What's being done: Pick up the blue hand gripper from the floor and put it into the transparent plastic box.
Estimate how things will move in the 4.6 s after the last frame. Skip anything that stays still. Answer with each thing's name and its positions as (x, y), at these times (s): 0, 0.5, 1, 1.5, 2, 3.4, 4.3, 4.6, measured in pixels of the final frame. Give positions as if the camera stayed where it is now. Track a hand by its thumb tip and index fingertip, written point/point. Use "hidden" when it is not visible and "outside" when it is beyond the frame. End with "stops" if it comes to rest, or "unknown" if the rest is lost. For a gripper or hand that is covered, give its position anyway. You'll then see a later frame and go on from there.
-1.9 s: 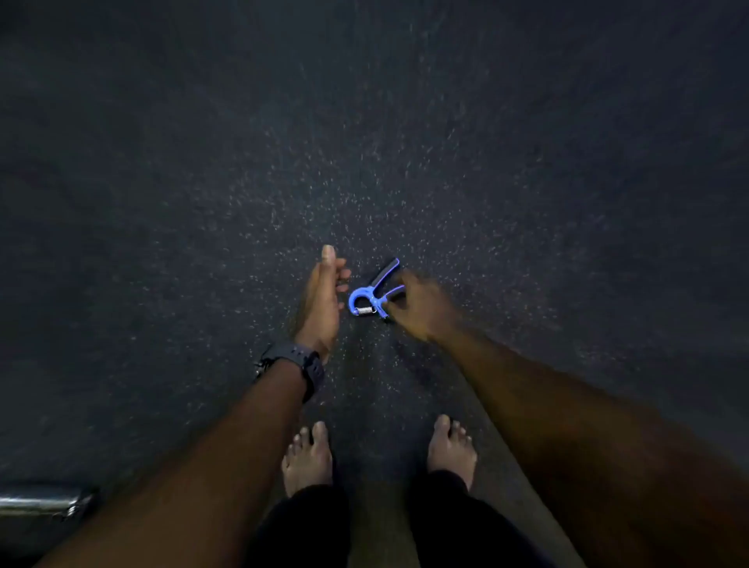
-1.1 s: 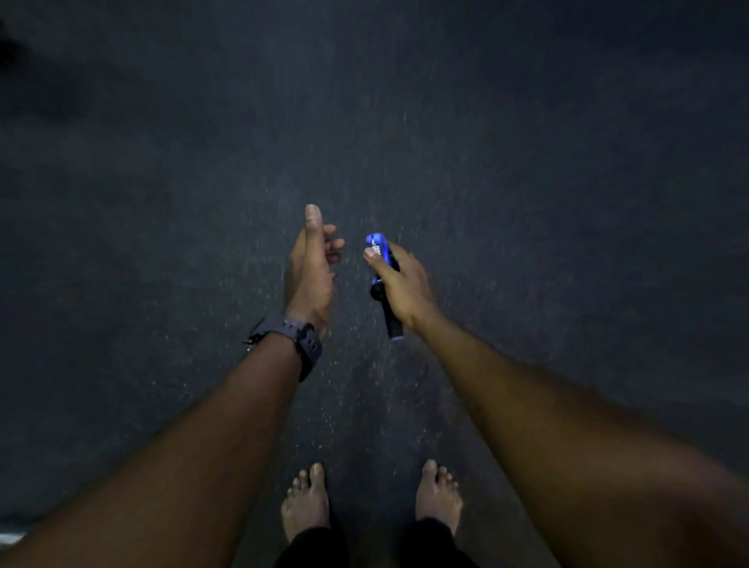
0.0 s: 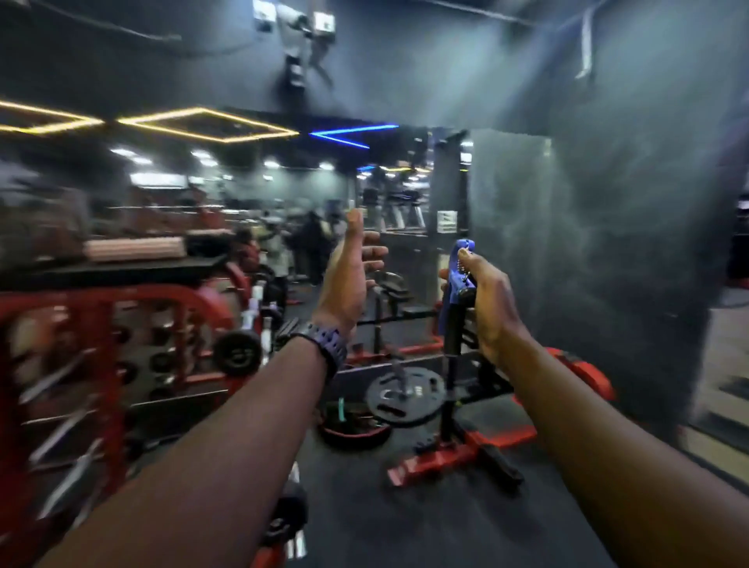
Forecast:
blue hand gripper: (458, 285) outside hidden hidden hidden hidden hidden hidden
right hand: (450, 252)/(431, 263) outside unknown

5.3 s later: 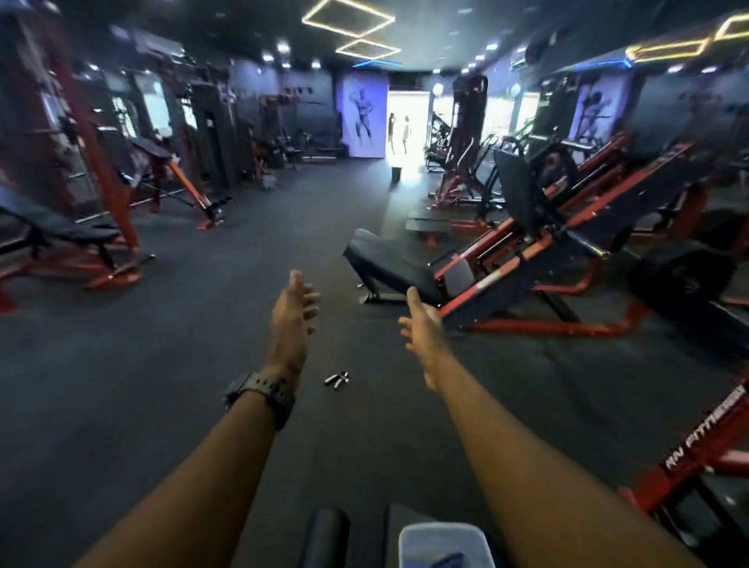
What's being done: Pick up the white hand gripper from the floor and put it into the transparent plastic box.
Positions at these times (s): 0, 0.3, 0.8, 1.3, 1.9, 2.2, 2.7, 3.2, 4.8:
white and black hand gripper: (337, 379) (337, 379) (337, 379) (337, 379) (337, 379) (337, 379) (337, 379) (337, 379) (356, 309)
left hand: (293, 277)/(318, 289) (264, 274)/(296, 289) (241, 376)/(273, 385) (131, 375)/(180, 383) (191, 316)/(216, 330) (237, 288)/(252, 302) (278, 266)/(287, 280) (307, 279)/(313, 287) (334, 275)/(340, 285)
right hand: (410, 292)/(400, 308) (399, 307)/(389, 332) (379, 391)/(369, 415) (301, 393)/(305, 421) (282, 337)/(279, 360) (305, 305)/(302, 330) (328, 286)/(329, 308) (341, 301)/(336, 314) (352, 302)/(358, 298)

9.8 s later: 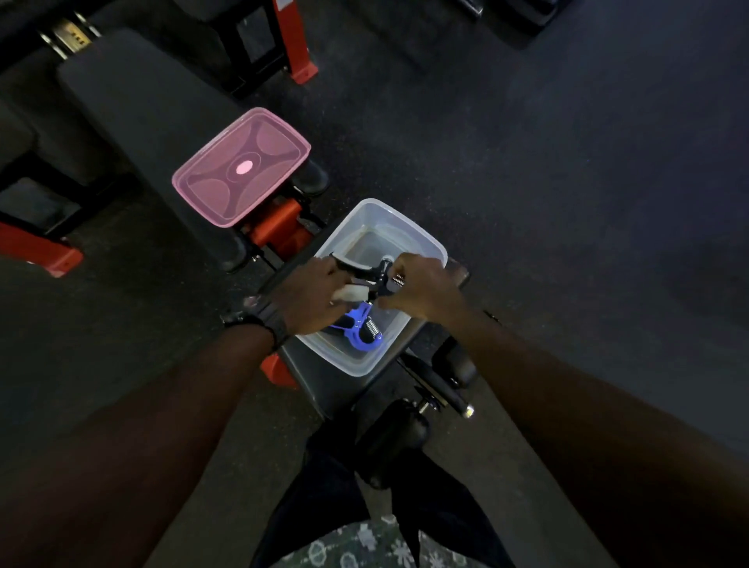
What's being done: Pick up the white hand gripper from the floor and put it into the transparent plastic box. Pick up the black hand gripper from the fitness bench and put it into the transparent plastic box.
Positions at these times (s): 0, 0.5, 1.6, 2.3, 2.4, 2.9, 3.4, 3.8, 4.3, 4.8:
white and black hand gripper: (367, 282) (347, 311) (359, 334) hidden hidden hidden hidden hidden hidden hidden
left hand: (345, 303)/(348, 284) (316, 310)/(320, 309) (340, 228)/(362, 248) unknown
right hand: (376, 307)/(391, 278) (346, 352)/(368, 326) (412, 247)/(381, 273) unknown

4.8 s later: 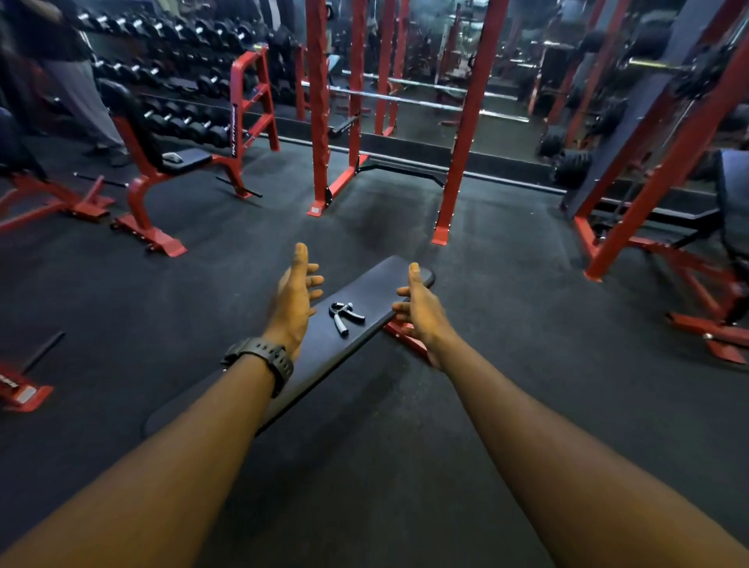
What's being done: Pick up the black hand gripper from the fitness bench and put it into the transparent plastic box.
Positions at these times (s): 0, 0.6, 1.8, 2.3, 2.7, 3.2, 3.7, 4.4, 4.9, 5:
black hand gripper with pale handles: (344, 316) (344, 316) (337, 263) (331, 158) (170, 103) hidden hidden hidden hidden hidden
left hand: (299, 245)/(320, 265) (310, 233)/(321, 248) (308, 220)/(319, 233) (258, 94)/(277, 115) outside/(36, 38) unknown
right hand: (411, 264)/(391, 294) (367, 254)/(360, 277) (329, 256)/(336, 248) (321, 141)/(323, 135) (127, 37)/(135, 51) unknown

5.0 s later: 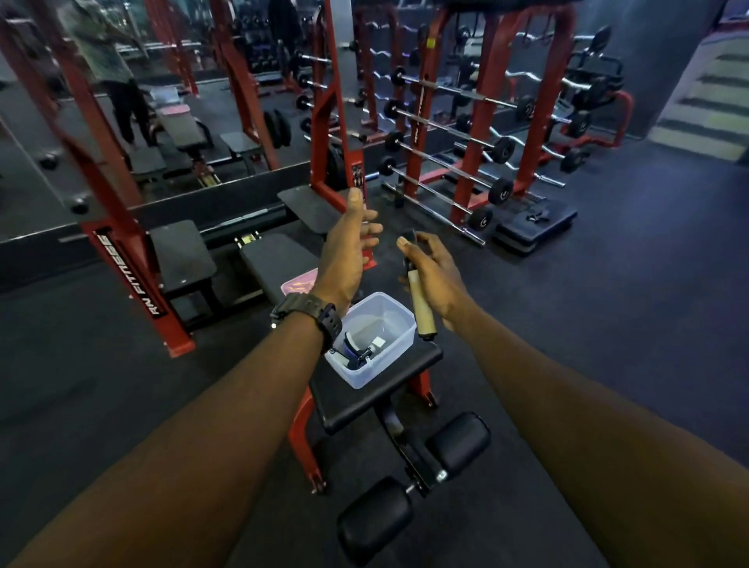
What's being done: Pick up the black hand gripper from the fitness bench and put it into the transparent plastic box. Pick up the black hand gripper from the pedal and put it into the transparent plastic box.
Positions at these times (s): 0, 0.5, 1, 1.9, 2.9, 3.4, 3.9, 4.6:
black hand gripper with pale handles: (418, 285) (387, 262) (372, 279) (386, 321) (382, 335) stops
left hand: (351, 194)/(381, 216) (352, 205)/(374, 222) (363, 258)/(370, 260) (367, 319)/(373, 324) (481, 134)/(478, 147) outside/(539, 36) (455, 16)/(492, 70) (520, 51)/(539, 94)
right hand: (398, 241)/(402, 240) (372, 230)/(377, 231) (363, 253)/(373, 260) (382, 332)/(396, 329) (537, 167)/(526, 190) (689, 33)/(636, 94) (606, 59)/(568, 113) (649, 74)/(607, 118)

